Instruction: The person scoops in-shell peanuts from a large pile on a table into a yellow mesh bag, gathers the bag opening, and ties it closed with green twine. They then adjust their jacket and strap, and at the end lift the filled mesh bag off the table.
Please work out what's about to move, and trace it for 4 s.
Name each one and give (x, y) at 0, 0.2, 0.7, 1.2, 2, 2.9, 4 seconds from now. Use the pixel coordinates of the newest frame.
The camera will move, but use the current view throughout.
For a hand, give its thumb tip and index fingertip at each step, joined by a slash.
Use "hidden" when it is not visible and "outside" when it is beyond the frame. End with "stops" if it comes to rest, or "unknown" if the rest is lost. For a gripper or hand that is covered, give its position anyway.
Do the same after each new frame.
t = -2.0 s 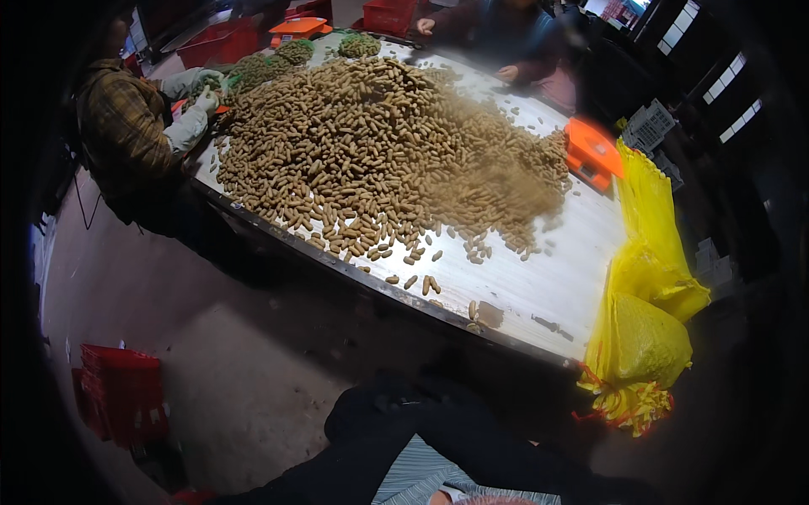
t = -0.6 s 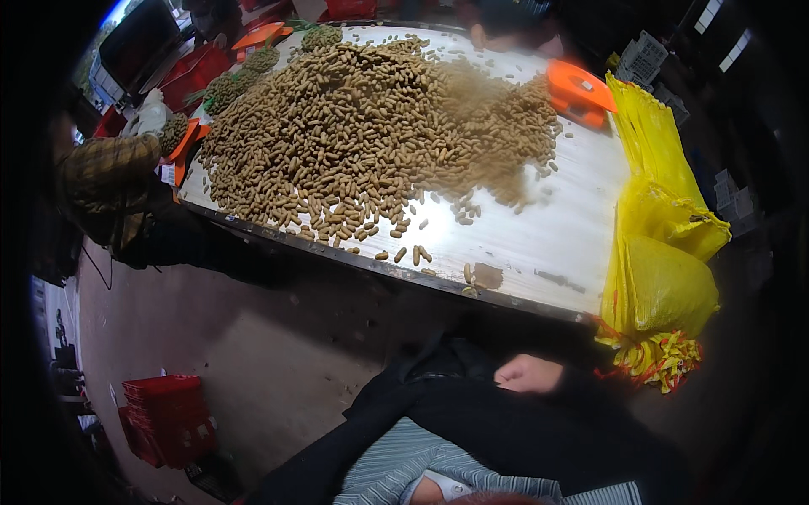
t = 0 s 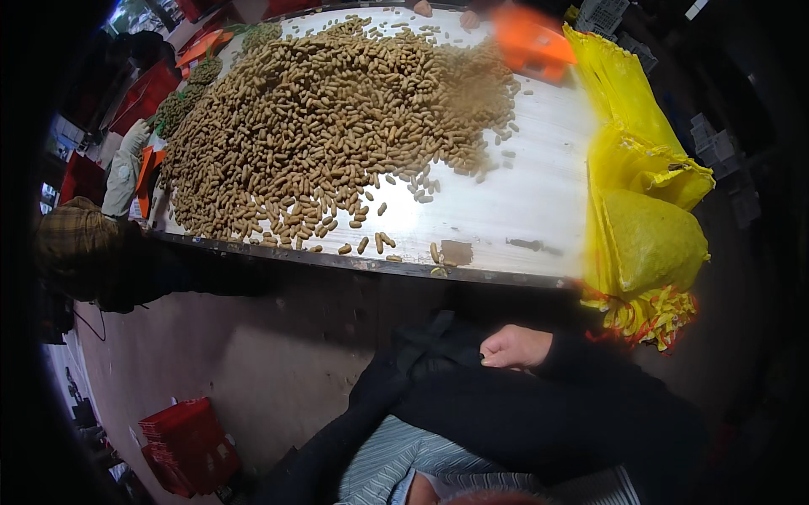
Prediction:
left hand: (391, 381)/(392, 383) (394, 390)/(394, 392) (344, 419)/(350, 420) (406, 339)/(397, 354) (306, 313)/(320, 307) (299, 326)/(313, 332) (411, 353)/(416, 324)
right hand: (481, 366)/(502, 368) (461, 362)/(481, 363) (481, 339)/(486, 339) (439, 321)/(441, 312) (416, 354)/(414, 335) (420, 341)/(420, 331) (432, 346)/(424, 320)

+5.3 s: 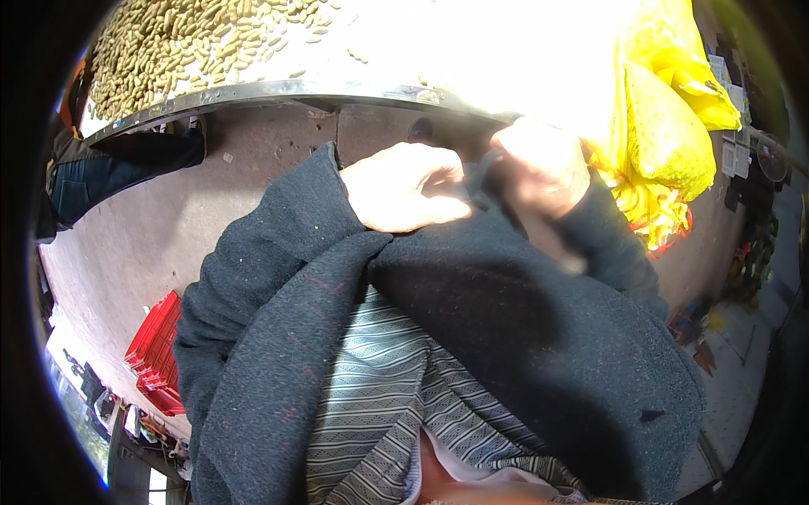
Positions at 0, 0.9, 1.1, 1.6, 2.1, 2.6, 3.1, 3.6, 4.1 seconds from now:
left hand: (458, 211)/(448, 193) (442, 215)/(450, 188) (436, 210)/(453, 181) (444, 207)/(448, 194) (446, 189)/(443, 189) (442, 186)/(443, 174) (453, 175)/(446, 178) (459, 178)/(450, 187) (448, 170)/(445, 179)
right hand: (502, 158)/(503, 149) (477, 207)/(473, 184) (478, 208)/(472, 184) (487, 190)/(479, 162) (456, 207)/(454, 160) (459, 199)/(455, 165) (455, 214)/(467, 191) (517, 240)/(530, 230) (460, 199)/(464, 187)

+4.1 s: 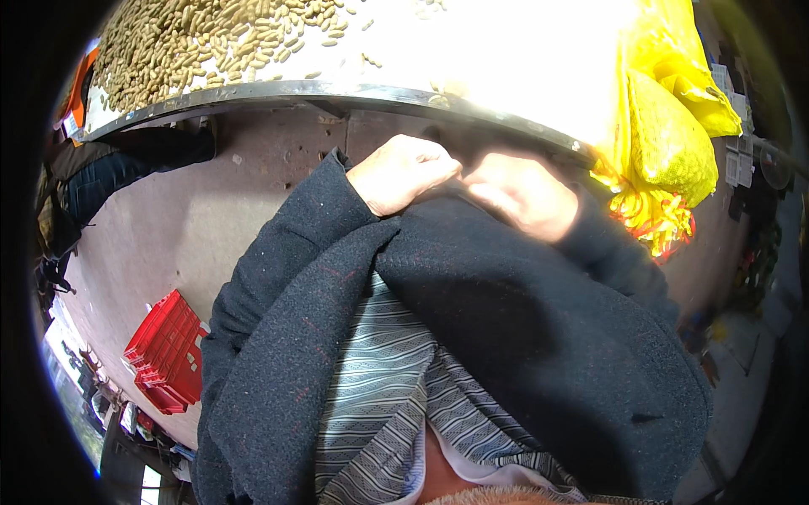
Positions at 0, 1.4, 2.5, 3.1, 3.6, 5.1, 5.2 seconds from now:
left hand: (459, 169)/(455, 179) (490, 185)/(459, 195) (492, 210)/(456, 214) (486, 217)/(450, 217) (477, 215)/(448, 209) (466, 238)/(440, 231) (466, 238)/(440, 231)
right hand: (470, 198)/(474, 187) (527, 199)/(537, 196) (529, 240)/(540, 236) (583, 202)/(579, 200) (592, 144)/(579, 128) (581, 174)/(585, 174) (595, 160)/(598, 161)

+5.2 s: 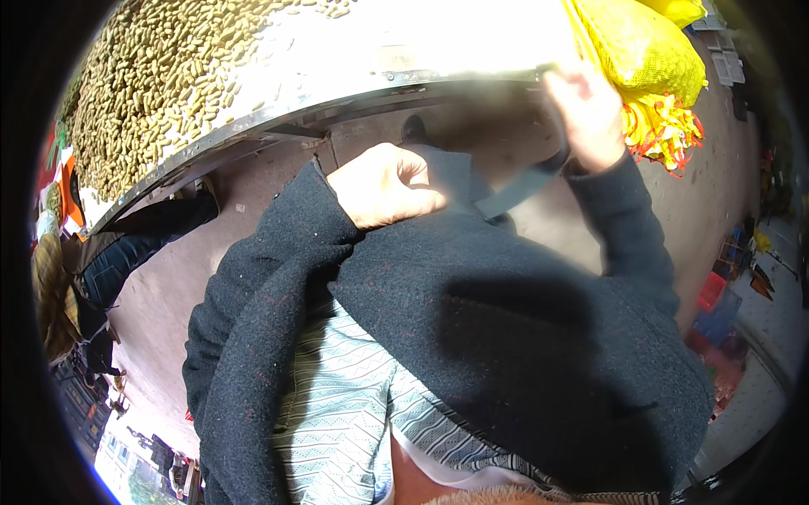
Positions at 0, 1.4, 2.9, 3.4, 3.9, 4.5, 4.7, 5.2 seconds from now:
left hand: (437, 204)/(405, 205) (495, 159)/(499, 150) (446, 132)/(445, 145) (452, 128)/(452, 143) (471, 139)/(485, 104) (453, 202)/(431, 184) (461, 198)/(440, 180) (492, 196)/(467, 186)
right hand: (548, 74)/(553, 76) (533, 15)/(537, 28) (513, 96)/(515, 102) (516, 94)/(521, 100) (571, 51)/(571, 58) (599, 27)/(594, 34) (601, 24)/(596, 30) (605, 16)/(598, 24)

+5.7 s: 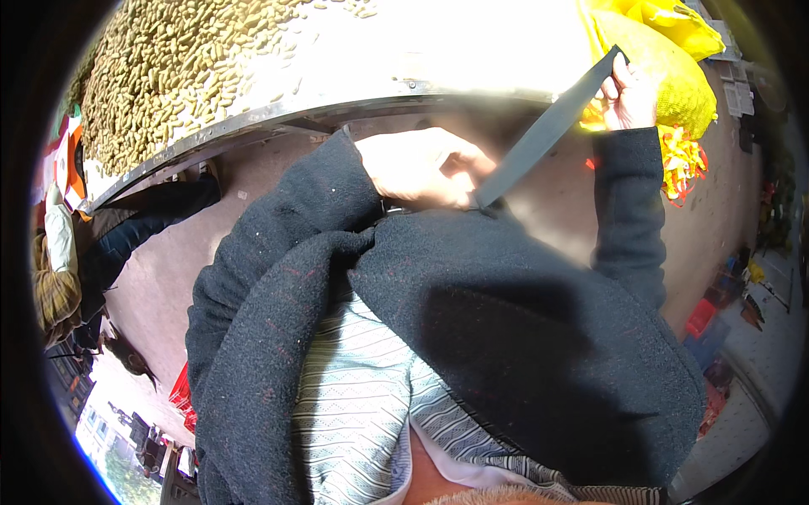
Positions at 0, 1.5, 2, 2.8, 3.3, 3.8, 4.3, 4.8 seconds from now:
left hand: (463, 204)/(495, 179) (452, 203)/(464, 183) (449, 197)/(467, 183) (464, 165)/(471, 140) (487, 108)/(486, 92) (492, 90)/(503, 63) (477, 102)/(489, 95) (487, 104)/(482, 98)
right hand: (618, 54)/(611, 62) (491, 85)/(496, 96) (471, 121)/(465, 114) (467, 147)/(470, 144) (501, 118)/(484, 112) (514, 83)/(488, 58) (476, 101)/(473, 55) (491, 109)/(491, 54)

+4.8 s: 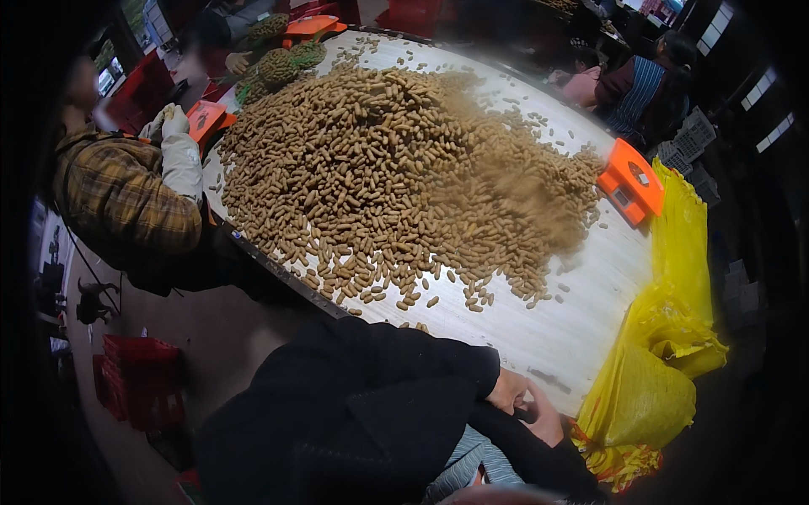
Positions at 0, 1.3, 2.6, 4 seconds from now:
left hand: (506, 421)/(506, 412) (517, 408)/(527, 406) (496, 417)/(504, 410) (505, 391)/(510, 383)
right hand: (507, 421)/(530, 381) (517, 414)/(516, 382) (519, 414)/(523, 416) (530, 392)/(527, 363)

